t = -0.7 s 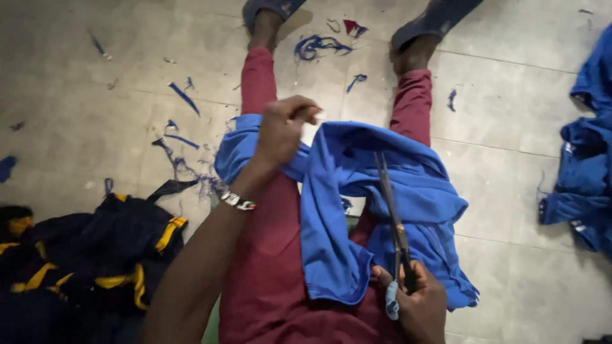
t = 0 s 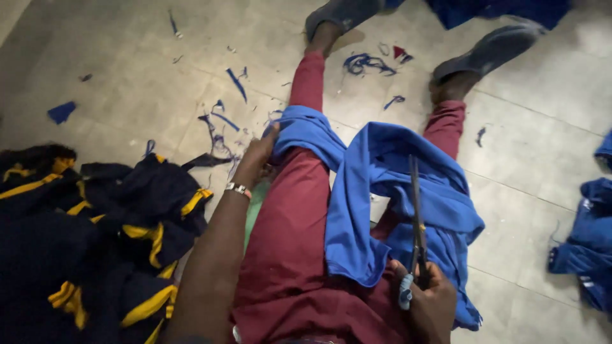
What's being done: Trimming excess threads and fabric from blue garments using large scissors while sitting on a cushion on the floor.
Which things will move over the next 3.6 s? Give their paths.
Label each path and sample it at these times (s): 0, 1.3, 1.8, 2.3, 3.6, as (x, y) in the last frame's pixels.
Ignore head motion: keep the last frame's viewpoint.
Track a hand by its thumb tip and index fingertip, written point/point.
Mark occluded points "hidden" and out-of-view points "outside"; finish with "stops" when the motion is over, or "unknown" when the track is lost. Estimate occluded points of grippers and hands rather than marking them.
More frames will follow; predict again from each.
large metal scissors: (419, 234) (370, 305) (334, 326) (344, 324) hidden
blue garment with white-striped cuffs: (397, 177) (389, 182) (405, 187) (404, 185) (434, 261)
left hand: (277, 125)/(270, 150) (257, 128)/(257, 127) (349, 284)/(391, 256) (291, 138)/(291, 126) outside/(397, 292)
right hand: (395, 265)/(416, 286) (388, 300)/(405, 291) outside/(370, 323) (464, 318)/(462, 283) outside

